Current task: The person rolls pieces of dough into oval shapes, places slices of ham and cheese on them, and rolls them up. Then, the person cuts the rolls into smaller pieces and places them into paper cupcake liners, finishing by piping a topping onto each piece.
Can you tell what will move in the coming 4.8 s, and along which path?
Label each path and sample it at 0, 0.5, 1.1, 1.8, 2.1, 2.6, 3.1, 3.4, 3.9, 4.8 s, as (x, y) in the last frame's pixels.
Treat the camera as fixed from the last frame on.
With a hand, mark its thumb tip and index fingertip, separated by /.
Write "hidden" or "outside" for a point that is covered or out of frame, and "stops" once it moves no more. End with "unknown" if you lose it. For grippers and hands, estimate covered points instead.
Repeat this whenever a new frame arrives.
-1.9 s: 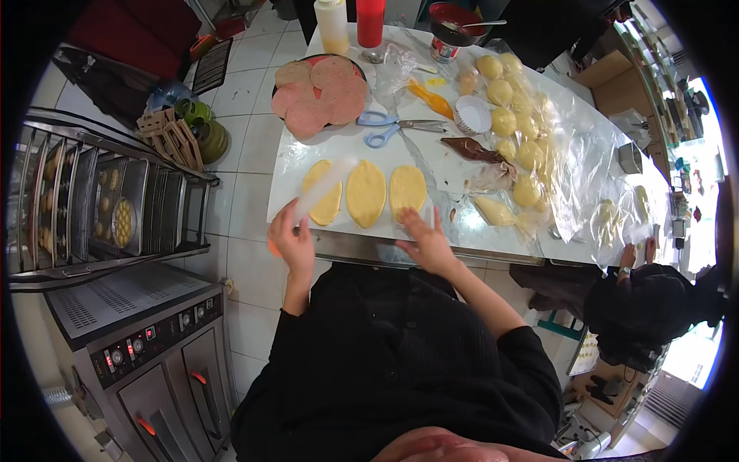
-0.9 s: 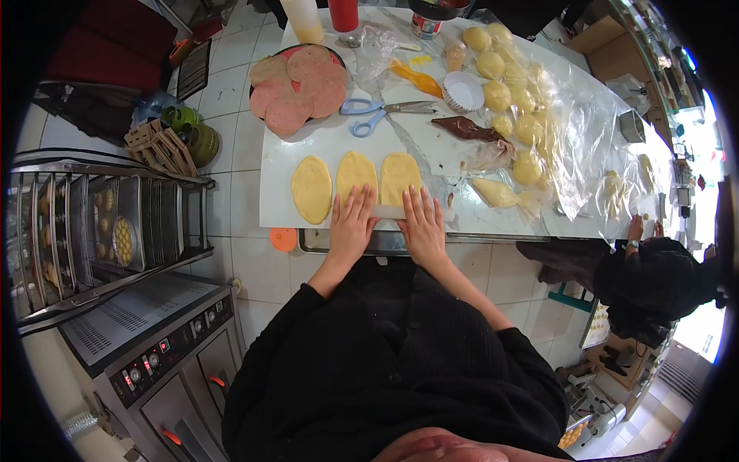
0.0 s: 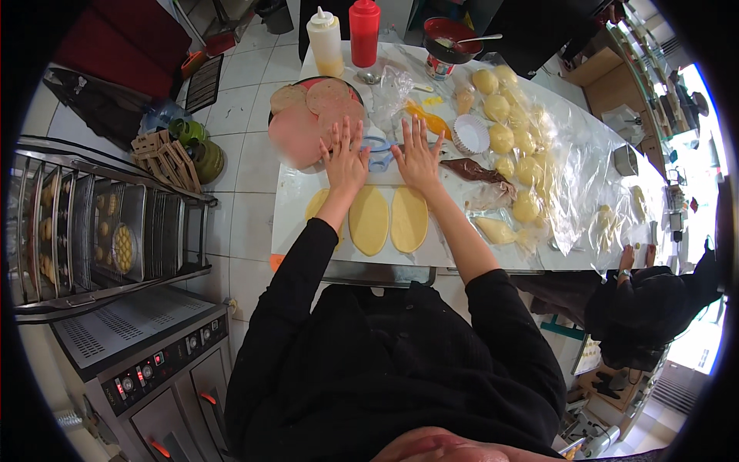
white rolling pin: (382, 161) (385, 173) (398, 126) (411, 131) stops
round pink ham slice: hidden hidden (302, 147) (319, 186) (326, 197) (330, 198) (323, 196) stops
round pink ham slice: hidden hidden (336, 129) (336, 129) (336, 129) (338, 125) (358, 193) stops
round pink ham slice: hidden hidden hidden hidden hidden hidden (339, 119) (339, 119) (347, 120) (361, 113)
left hand: (369, 146)/(360, 121) (396, 215)/(383, 188) (397, 214)/(379, 186) (269, 224)/(276, 217) (319, 200)/(312, 186) (324, 206)/(312, 179) (314, 199)/(299, 180) (291, 226)/(279, 211) (220, 253)/(211, 243) (244, 250)/(237, 240)
right hand: (395, 145)/(408, 120) (402, 177)/(404, 166) (397, 135)/(406, 122) (343, 206)/(337, 200) (349, 216)/(346, 211) (365, 146)/(356, 138) (387, 215)/(374, 206) (394, 210)/(378, 203) (366, 107)/(369, 101) (375, 105)/(378, 104)

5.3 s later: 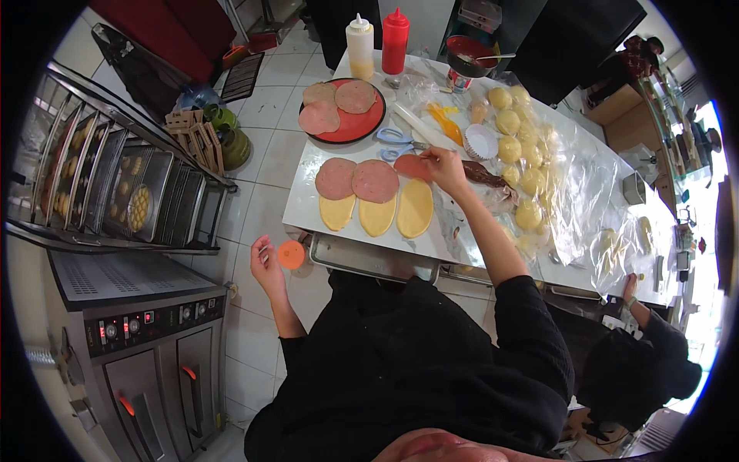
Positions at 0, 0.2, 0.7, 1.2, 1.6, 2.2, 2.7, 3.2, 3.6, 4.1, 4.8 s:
yellow dough piece: (376, 214) (376, 214) (376, 214) (376, 214) (377, 210) (369, 210) (316, 191) stops
round pink ham slice: (336, 179) (336, 179) (336, 179) (336, 179) (336, 179) (336, 179) (340, 178) (346, 187) (340, 199) (339, 203) (337, 213)
round pink ham slice: (415, 167) (413, 170) (416, 184) stops
left hand: (270, 246)/(265, 237) (280, 238)/(277, 230) (361, 226)/(366, 217) (396, 257)/(410, 235) (376, 259)/(394, 238) (329, 248)/(340, 229) (331, 186)/(331, 163) (346, 184)/(344, 170) (330, 200)/(334, 193) (334, 197)/(341, 187) (325, 212)/(326, 207)
right hand: (427, 162)/(425, 156) (424, 178)/(421, 173) (425, 207)/(420, 202) (425, 265)/(419, 245) (426, 269)/(421, 243) (390, 271)/(381, 243) (356, 182)/(358, 167) (360, 189)/(361, 175) (360, 200)/(355, 194) (355, 196)/(354, 187) (359, 214)/(354, 202)

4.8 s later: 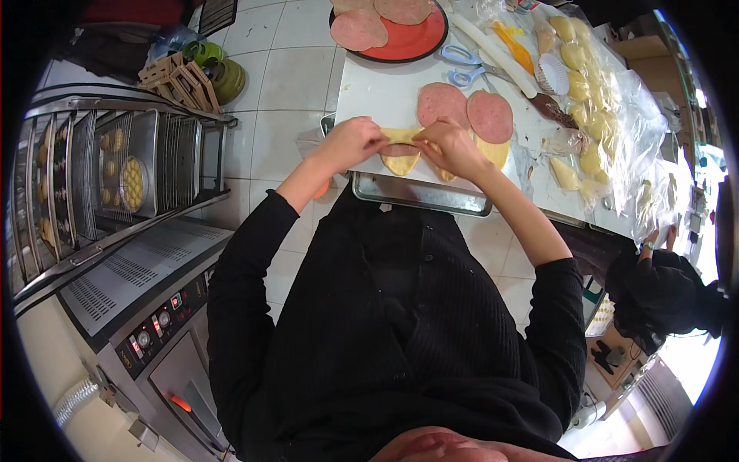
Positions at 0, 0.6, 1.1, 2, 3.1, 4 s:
yellow dough piece: (400, 148) (397, 152) (399, 160) (379, 125) (390, 128) (390, 128)
yellow dough piece: (446, 171) (446, 171) (446, 171) (446, 171) (446, 171) (482, 169)
left hand: (380, 147)/(380, 141) (372, 156)/(378, 152) (378, 162)/(388, 149) (373, 131)/(378, 109) (429, 129)/(433, 106) (439, 94)/(433, 83)
right hand: (424, 148)/(416, 134) (423, 166)/(415, 156) (415, 166)/(414, 154) (393, 133)/(388, 113) (472, 142)/(468, 130) (456, 94)/(462, 88)

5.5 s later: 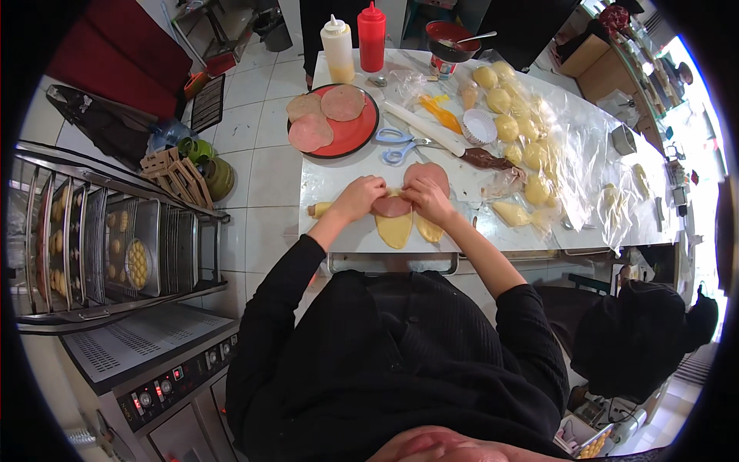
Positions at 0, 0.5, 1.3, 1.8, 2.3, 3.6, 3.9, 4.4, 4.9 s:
yellow dough piece: (394, 222) (392, 218) (392, 218) (395, 223) (395, 231) (358, 179) stops
left hand: (377, 199)/(387, 189) (383, 196)/(386, 181) (381, 207)/(385, 196) (379, 224)/(381, 215) (379, 236)/(383, 229) (354, 189)/(357, 172) (349, 194)/(347, 174) (332, 221)/(335, 206) (416, 182)/(415, 162)
right hand: (412, 200)/(405, 195) (402, 196)/(400, 187) (407, 207)/(405, 197) (412, 224)/(409, 212) (412, 239)/(406, 229) (367, 187)/(364, 171) (370, 193)/(371, 176) (364, 212)/(363, 201) (431, 187)/(433, 168)

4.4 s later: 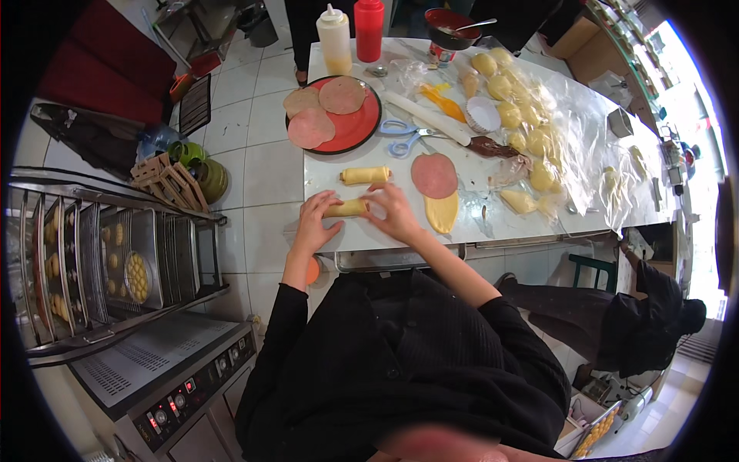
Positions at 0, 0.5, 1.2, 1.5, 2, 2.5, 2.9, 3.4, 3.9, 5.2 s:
yellow dough piece: (441, 210) (441, 209) (446, 212) (447, 210) (445, 208) (444, 207) (450, 216) (442, 219) (446, 230) (447, 231)
round pink ham slice: (434, 176) (435, 179) (442, 196) (441, 199) (440, 203) (439, 208) hidden hidden hidden hidden
left hand: (339, 218)/(341, 203) (422, 173)/(419, 152) (425, 187)/(431, 182) (426, 187)/(432, 172) (419, 199)/(426, 189) (420, 195)/(428, 183) (423, 213)/(425, 207) (423, 219)/(430, 208) (430, 238)/(435, 223) (440, 245)/(444, 220)
right hand: (372, 208)/(371, 197) (437, 177)/(437, 158) (451, 188)/(445, 181) (450, 188)/(447, 178) (452, 198)/(448, 192) (444, 196)/(443, 185) (451, 218)/(450, 212) (446, 223)/(443, 211) (445, 237)/(447, 223) (548, 185)/(550, 175)

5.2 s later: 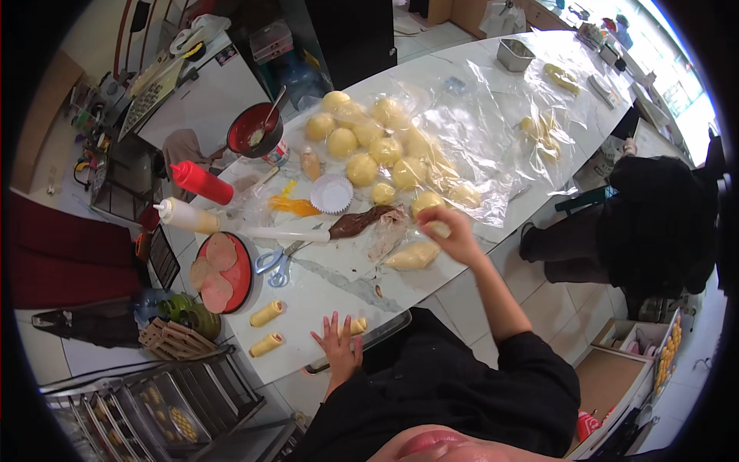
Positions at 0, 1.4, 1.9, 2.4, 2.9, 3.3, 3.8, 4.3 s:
white plastic dough scraper: hidden (481, 59) (511, 5) (286, 353) (361, 376) (398, 393) (455, 359) (536, 289)
left hand: (358, 335)/(348, 315) (310, 291)/(306, 275) (255, 318)/(249, 308) (285, 366)/(286, 363) (359, 393)/(357, 389) (393, 414)/(389, 413) (421, 410)/(419, 406) (376, 394)/(375, 389)
right hand: (426, 228)/(422, 217) (487, 68)/(483, 63) (522, 28)/(517, 19) (294, 352)/(291, 340) (386, 369)/(377, 358) (428, 381)/(415, 372) (482, 353)/(471, 348) (553, 305)/(547, 287)

